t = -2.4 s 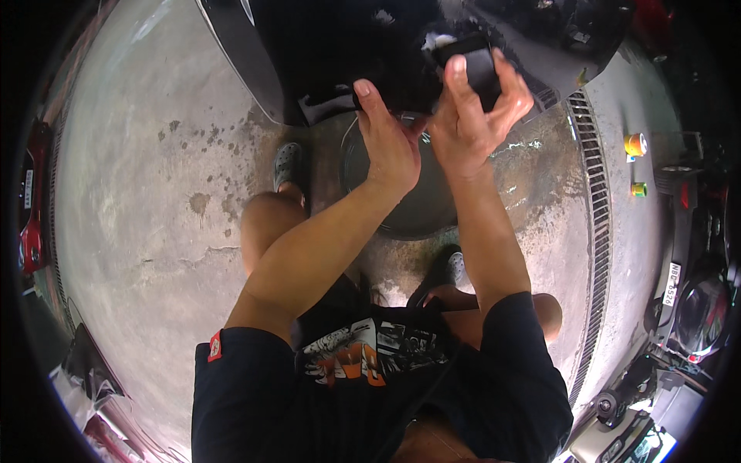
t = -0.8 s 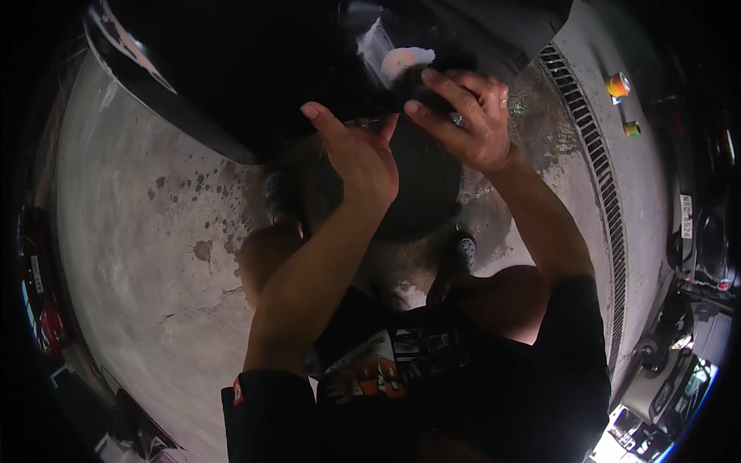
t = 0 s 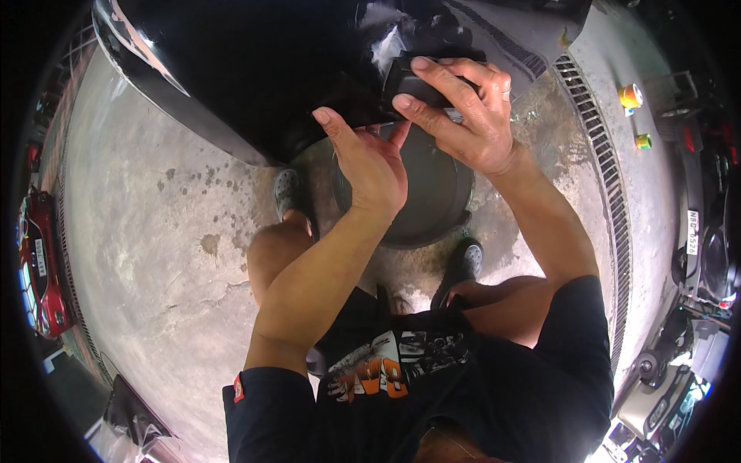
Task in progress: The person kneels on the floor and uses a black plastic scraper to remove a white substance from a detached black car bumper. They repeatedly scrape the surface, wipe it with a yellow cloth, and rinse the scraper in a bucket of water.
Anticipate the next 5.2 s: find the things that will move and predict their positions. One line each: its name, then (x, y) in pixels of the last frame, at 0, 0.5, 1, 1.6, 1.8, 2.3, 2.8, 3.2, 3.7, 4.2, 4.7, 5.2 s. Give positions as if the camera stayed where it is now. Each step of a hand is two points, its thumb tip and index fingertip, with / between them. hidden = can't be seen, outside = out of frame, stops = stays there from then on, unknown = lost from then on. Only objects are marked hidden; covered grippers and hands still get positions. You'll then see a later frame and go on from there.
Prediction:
black sanding block (scraper): (424, 88) (448, 103) (412, 87) (419, 78) (440, 95) (424, 69) (440, 91) (465, 128) (468, 150) (487, 146) (493, 148) (494, 148)
left hand: (306, 117)/(350, 94) (304, 115)/(353, 91) (299, 114)/(353, 94) (303, 116)/(354, 87) (306, 120)/(350, 91) (312, 114)/(348, 90) (316, 117)/(346, 89) (302, 118)/(341, 97) (381, 108)/(407, 60) (366, 116)/(390, 69) unknown
right hand: (428, 122)/(410, 106) (433, 123)/(405, 110) (419, 130)/(397, 107) (416, 107)/(408, 88) (425, 98)/(415, 85) (425, 94)/(406, 77) (426, 87)/(408, 73) (448, 136)/(464, 112) (483, 144)/(483, 118) (504, 139)/(502, 121) (507, 141)/(507, 126) (510, 140)/(510, 125)

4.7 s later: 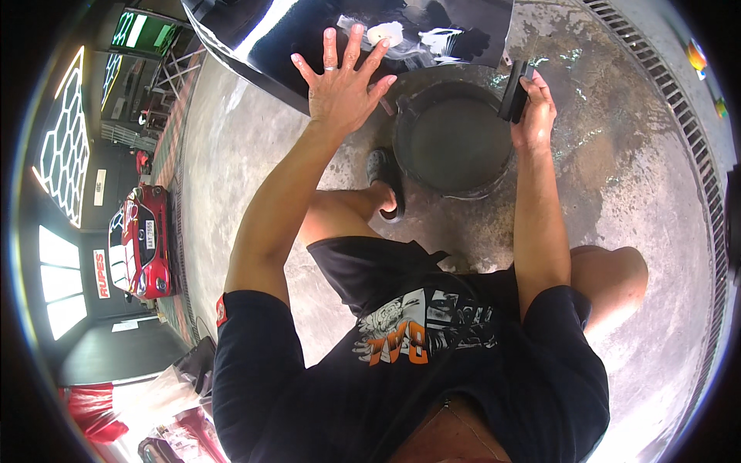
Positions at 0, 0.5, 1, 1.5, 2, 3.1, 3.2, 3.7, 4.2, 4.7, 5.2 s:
black sanding block (scraper): (516, 91) (517, 91) (524, 92) (526, 92) (523, 92) (529, 94) (530, 94) (528, 94) (522, 93) (459, 124) (467, 138)
right hand: (524, 80)/(524, 69) (527, 80)/(526, 68) (534, 80)/(534, 68) (534, 81)/(535, 70) (532, 82)/(532, 70) (538, 83)/(539, 72) (539, 82)/(540, 72) (538, 82)/(539, 73) (529, 81)/(528, 70) (455, 131)/(457, 115) (463, 145)/(465, 127)

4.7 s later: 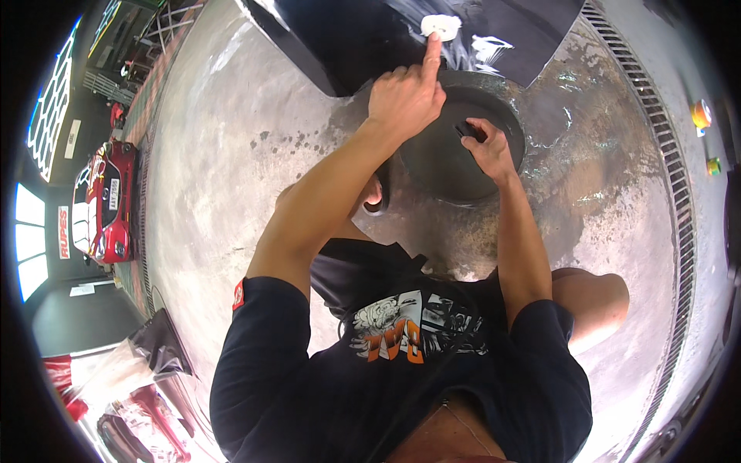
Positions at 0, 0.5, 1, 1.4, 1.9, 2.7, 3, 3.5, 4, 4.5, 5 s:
black sanding block (scraper): (471, 132) (474, 146) (472, 145) (472, 144) (491, 72) (470, 36) (476, 41) (473, 39) (480, 40) (466, 34) (482, 41)
left hand: (435, 89)/(433, 39) (439, 84)/(443, 33) (438, 83)/(444, 35) (448, 95)/(447, 59) (416, 72)/(429, 69) (405, 48)/(435, 49) (404, 47)/(437, 51) (406, 48)/(438, 54) (414, 48)/(438, 56) (407, 47)/(434, 52) (414, 47)/(436, 52)
right hand: (466, 138)/(469, 121) (470, 153)/(474, 135) (470, 152)/(472, 135) (467, 149)/(471, 132) (481, 80)/(484, 57) (468, 50)/(450, 36) (473, 50)/(447, 37) (475, 49)/(449, 39) (477, 48)/(450, 38) (473, 47)/(446, 37) (478, 43)/(450, 34)

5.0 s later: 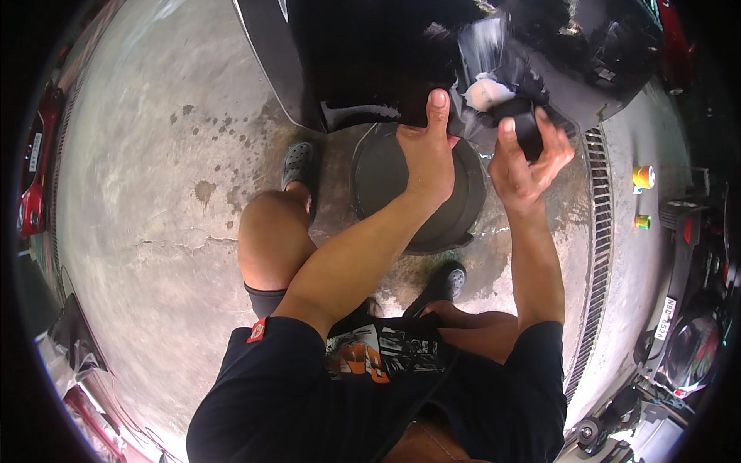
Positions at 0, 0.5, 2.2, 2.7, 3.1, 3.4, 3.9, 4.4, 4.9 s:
black sanding block (scraper): (520, 127) (499, 101) (505, 112) (502, 108) (493, 97) (497, 104) (509, 121) (505, 113) (506, 115)
right hand: (506, 118)/(495, 108) (498, 120)/(488, 109) (495, 125)/(489, 115) (488, 114)/(483, 107) (491, 119)/(483, 109) stops

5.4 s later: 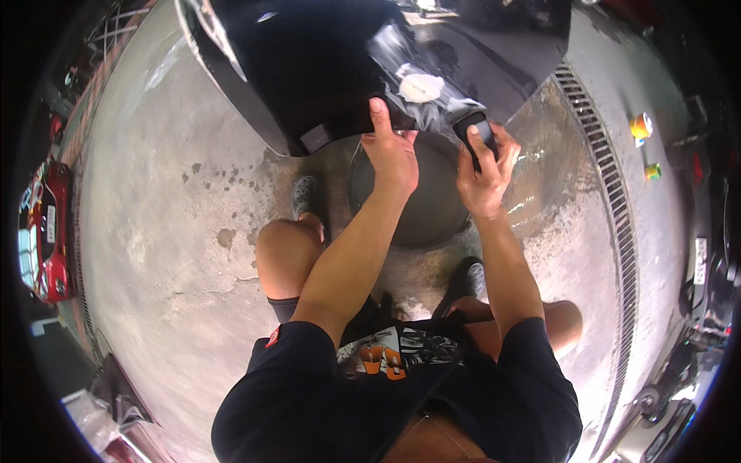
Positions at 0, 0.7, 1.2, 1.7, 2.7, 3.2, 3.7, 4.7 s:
black sanding block (scraper): (476, 138) (515, 180) (458, 177) (431, 190) (477, 153) (477, 167) (448, 204) (476, 210)
yellow cloth: hidden hidden (401, 204) (449, 172) (453, 87) (434, 57) (441, 149) (421, 165)
left hand: (365, 105)/(385, 98) (410, 215)/(408, 206) (400, 196)/(399, 199) (394, 100)/(405, 93) (460, 65)/(452, 27) (373, 9)/outside (436, 165)/(448, 82) (426, 151)/(422, 110)
right hand: (461, 140)/(466, 122) (516, 174)/(531, 165) (460, 166)/(468, 154) (433, 179)/(439, 173) (492, 145)/(492, 124) (491, 158)/(488, 137) (468, 197)/(446, 152) (485, 200)/(463, 164)

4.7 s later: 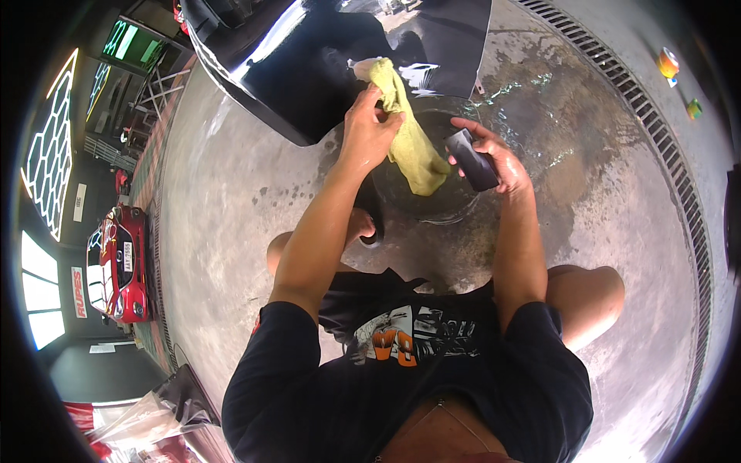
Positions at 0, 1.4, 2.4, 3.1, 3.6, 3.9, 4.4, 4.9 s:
black sanding block (scraper): (472, 160) (523, 144) (432, 161) (474, 115) (475, 119) (473, 119) (476, 127) (473, 128)
yellow cloth: (405, 130) (428, 143) (413, 161) (321, 6) (397, 78) (276, 43) (445, 80) (331, 76)
left hand: (404, 117)/(392, 88) (345, 120)/(352, 109) (401, 163)/(440, 148) (315, 25)/outside (385, 89)/(389, 78) (287, 67)/(275, 43) (437, 98)/(456, 83) (308, 98)/(331, 59)
right hand: (471, 146)/(451, 124) (549, 132)/(511, 103) (443, 150)/(414, 127) (479, 99)/(463, 86) (479, 103)/(467, 88) (478, 104)/(466, 89) (478, 112)/(468, 91) (475, 113)/(466, 93)

